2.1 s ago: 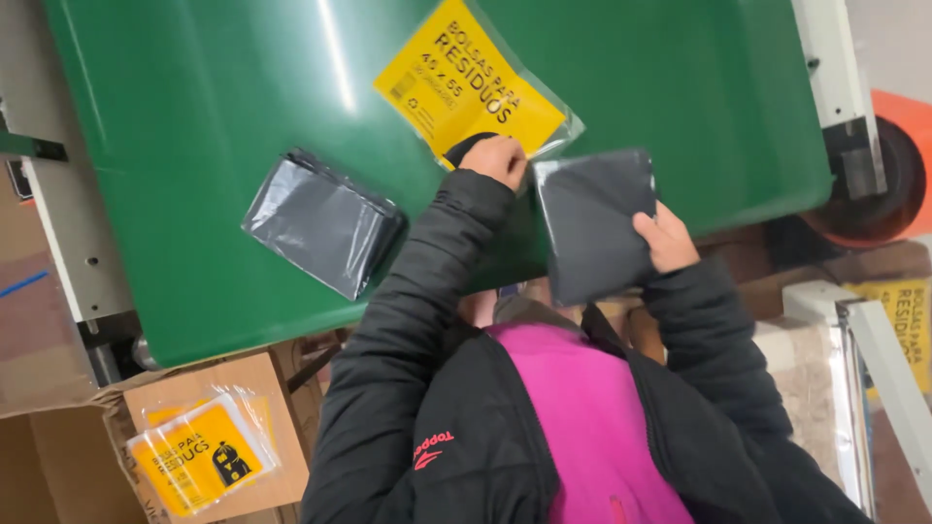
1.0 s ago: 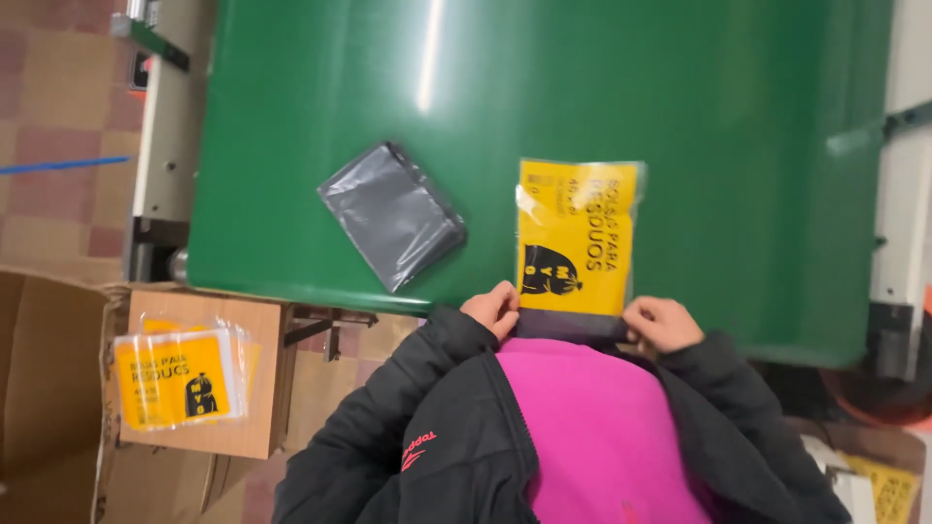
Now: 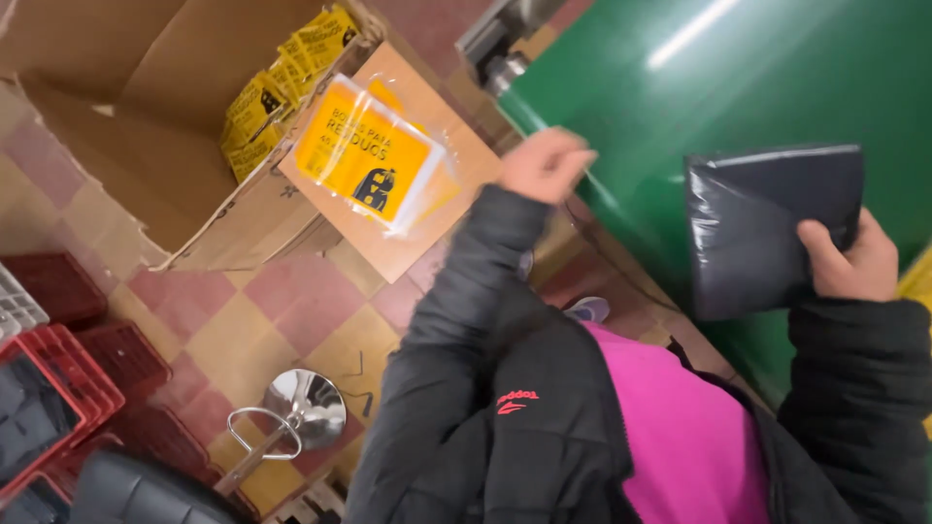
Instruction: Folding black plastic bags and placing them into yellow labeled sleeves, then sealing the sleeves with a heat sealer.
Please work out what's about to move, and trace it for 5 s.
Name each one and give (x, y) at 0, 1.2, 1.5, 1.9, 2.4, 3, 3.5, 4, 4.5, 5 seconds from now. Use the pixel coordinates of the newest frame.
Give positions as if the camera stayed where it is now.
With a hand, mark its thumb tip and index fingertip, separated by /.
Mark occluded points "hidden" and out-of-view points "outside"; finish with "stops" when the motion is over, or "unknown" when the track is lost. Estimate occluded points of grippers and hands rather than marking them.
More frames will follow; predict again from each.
folded black plastic bags: (772, 229) (759, 320) (776, 319) (721, 266) (715, 255) outside hidden hidden hidden hidden
yellow labeled sleeve: (364, 153) (771, 89) (825, 154) (850, 136) (798, 129) outside outside outside outside outside
left hand: (582, 165)/(571, 163) (770, 178)/(770, 173) (782, 206)/(779, 201) (768, 252)/(817, 213) (689, 184)/(685, 175) (929, 146)/outside (846, 313)/(855, 303) outside outside outside
right hand: (805, 228)/(821, 227) (810, 337)/(809, 315) (815, 344)/(819, 321) (762, 274)/(766, 262) (805, 237)/(793, 244) outside outside (890, 408)/(881, 411) (889, 402)/(892, 402) outside

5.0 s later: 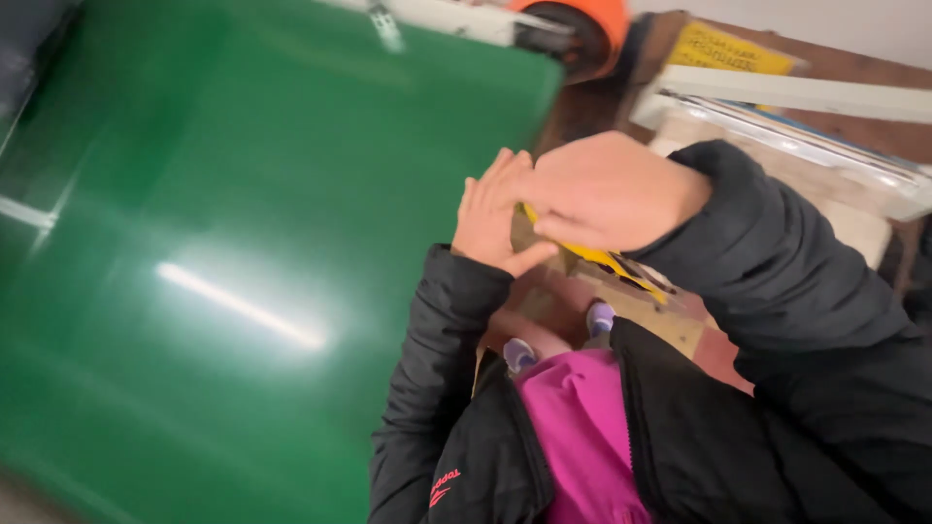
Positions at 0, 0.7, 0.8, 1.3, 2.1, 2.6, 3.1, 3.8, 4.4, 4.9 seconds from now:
yellow labeled sleeve: hidden (770, 253) (757, 262) (801, 235) (805, 215) (836, 195) stops
yellow labeled sleeve: (582, 250) (717, 229) (706, 238) (677, 214) (683, 182) (724, 160) stops
white heat sealer arm: (801, 96) (801, 96) (801, 96) (801, 96) (801, 96) (913, 76) (824, 117) (823, 109) (834, 104) (838, 102)
left hand: (549, 240)/(524, 160) (710, 196)/(709, 195) (687, 199)/(685, 202) (672, 159)/(659, 163) (683, 114)/(664, 122) (825, 191)/(825, 144) (826, 195)/(823, 146) (763, 162)/(748, 117) stops
right hand: (540, 223)/(513, 200) (791, 227)/(783, 226) (781, 230)/(780, 232) (856, 211)/(853, 214) (872, 192)/(862, 196) outside (878, 121)/(897, 123) stops

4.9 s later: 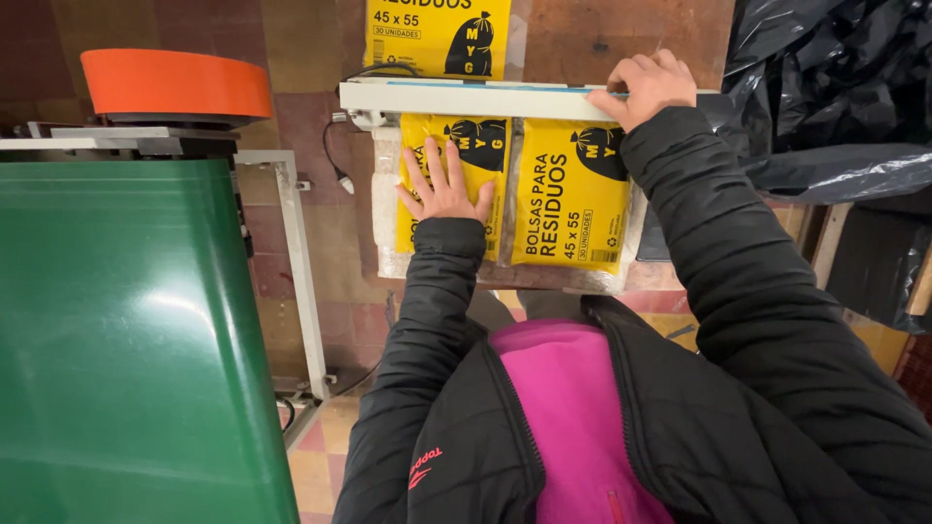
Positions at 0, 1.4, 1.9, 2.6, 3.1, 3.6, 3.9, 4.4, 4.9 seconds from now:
yellow labeled sleeve: (571, 194) (571, 194) (571, 194) (570, 214) (523, 387) (517, 473) outside outside outside
yellow labeled sleeve: (453, 188) (453, 188) (458, 187) (438, 251) (473, 468) outside outside outside outside
white heat sealer arm: (529, 100) (536, 111) (562, 137) (600, 125) (600, 125) hidden hidden hidden hidden
left hand: (490, 184)/(449, 143) (467, 187)/(399, 165) (461, 189)/(404, 171) (428, 266)/(402, 258) (498, 448)/(455, 443) outside outside outside outside
right hand: (593, 97)/(619, 91) (593, 97)/(617, 95) (660, 91)/(662, 100) (591, 220)/(583, 198) (546, 357)/(510, 347) (510, 438)/(485, 440) (491, 507)/(466, 521) outside outside

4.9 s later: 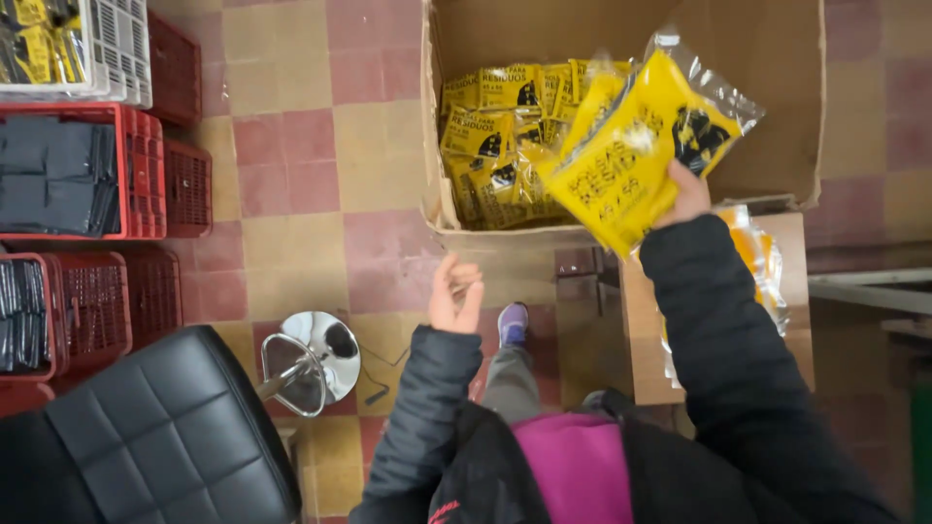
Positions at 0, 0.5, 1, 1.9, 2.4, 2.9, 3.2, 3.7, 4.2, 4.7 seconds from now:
yellow labeled sleeve: (651, 150) (621, 104) hidden hidden hidden hidden hidden hidden hidden hidden
yellow labeled sleeve: (590, 124) (559, 114) hidden hidden hidden hidden hidden hidden hidden hidden
left hand: (481, 286)/(457, 255) (555, 311)/(544, 282) (894, 456)/(916, 431) outside outside outside outside outside outside outside
right hand: (671, 154)/(653, 132) (711, 211)/(707, 204) outside outside outside outside outside outside outside outside

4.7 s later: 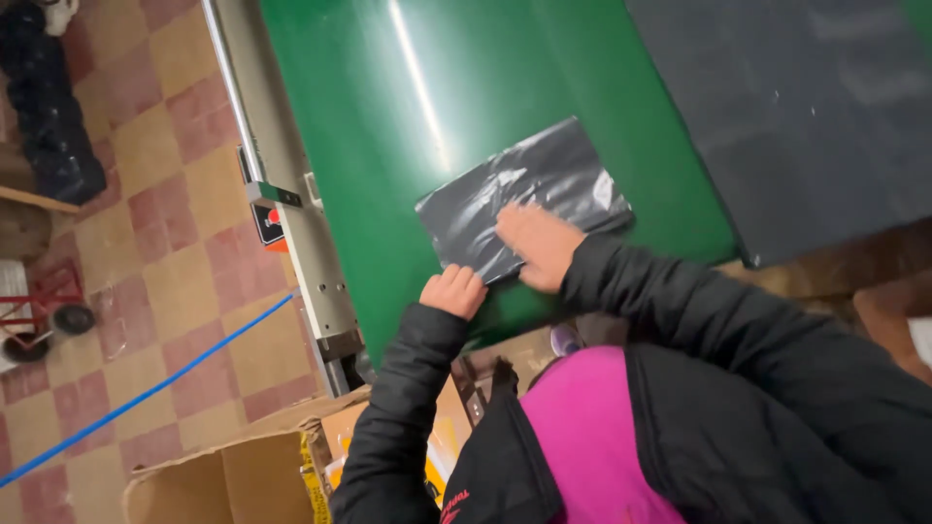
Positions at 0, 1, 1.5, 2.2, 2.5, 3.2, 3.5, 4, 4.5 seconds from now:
stack of black plastic bags: (524, 201) (538, 218) stops
stack of black plastic bags: (794, 109) (794, 109) (804, 64) (707, 61) (701, 56) (741, 99) (758, 87) (745, 112) (795, 137)
left hand: (486, 294)/(473, 276) (670, 267)/(686, 196) (777, 179)/(784, 162) (632, 88)/(616, 96) (635, 74)/(622, 86) (615, 84)/(605, 89) (768, 83)/(753, 33) (710, 198)/(692, 147) (737, 92)/(740, 140)
right hand: (533, 260)/(511, 219) (754, 282)/(741, 263) outside outside outside (898, 88)/(855, 79) (796, 49)/(787, 22) (796, 104)/(817, 48) (810, 207)/(790, 189)

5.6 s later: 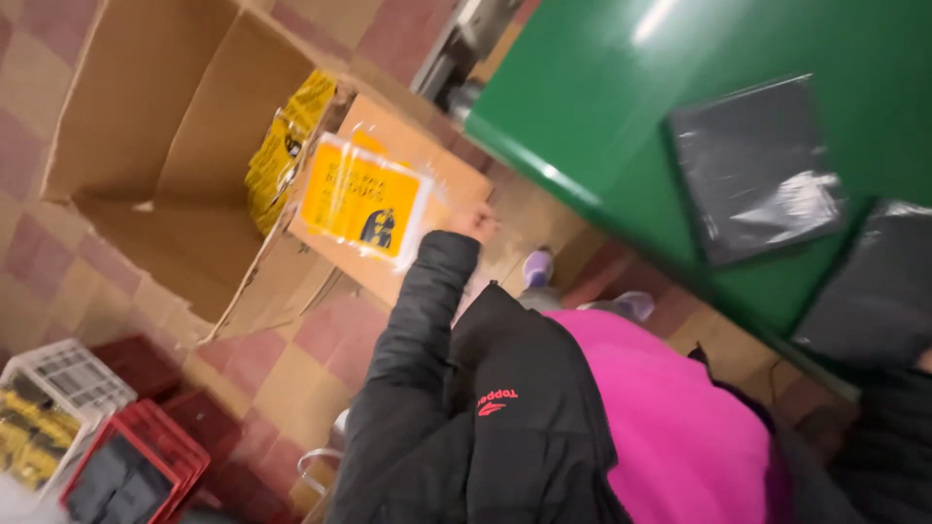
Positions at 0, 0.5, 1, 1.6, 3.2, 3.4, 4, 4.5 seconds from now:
stack of black plastic bags: (757, 170) (757, 170) (757, 170) (757, 170) (757, 170) (757, 170) (757, 170) (739, 142)
stack of black plastic bags: hidden hidden (877, 300) (908, 402) hidden hidden hidden hidden
yellow labeled sleeve: (364, 199) (369, 205) (377, 166) outside hidden hidden outside outside
yellow labeled sleeve: hidden hidden (432, 186) (570, 219) (570, 219) (570, 219) hidden hidden
left hand: (494, 217)/(494, 215) (419, 219)/(411, 219) (384, 158)/(386, 155) outside (488, 249)/(482, 221) (443, 212)/(425, 203) (415, 212)/(405, 209) (399, 192)/(396, 194)

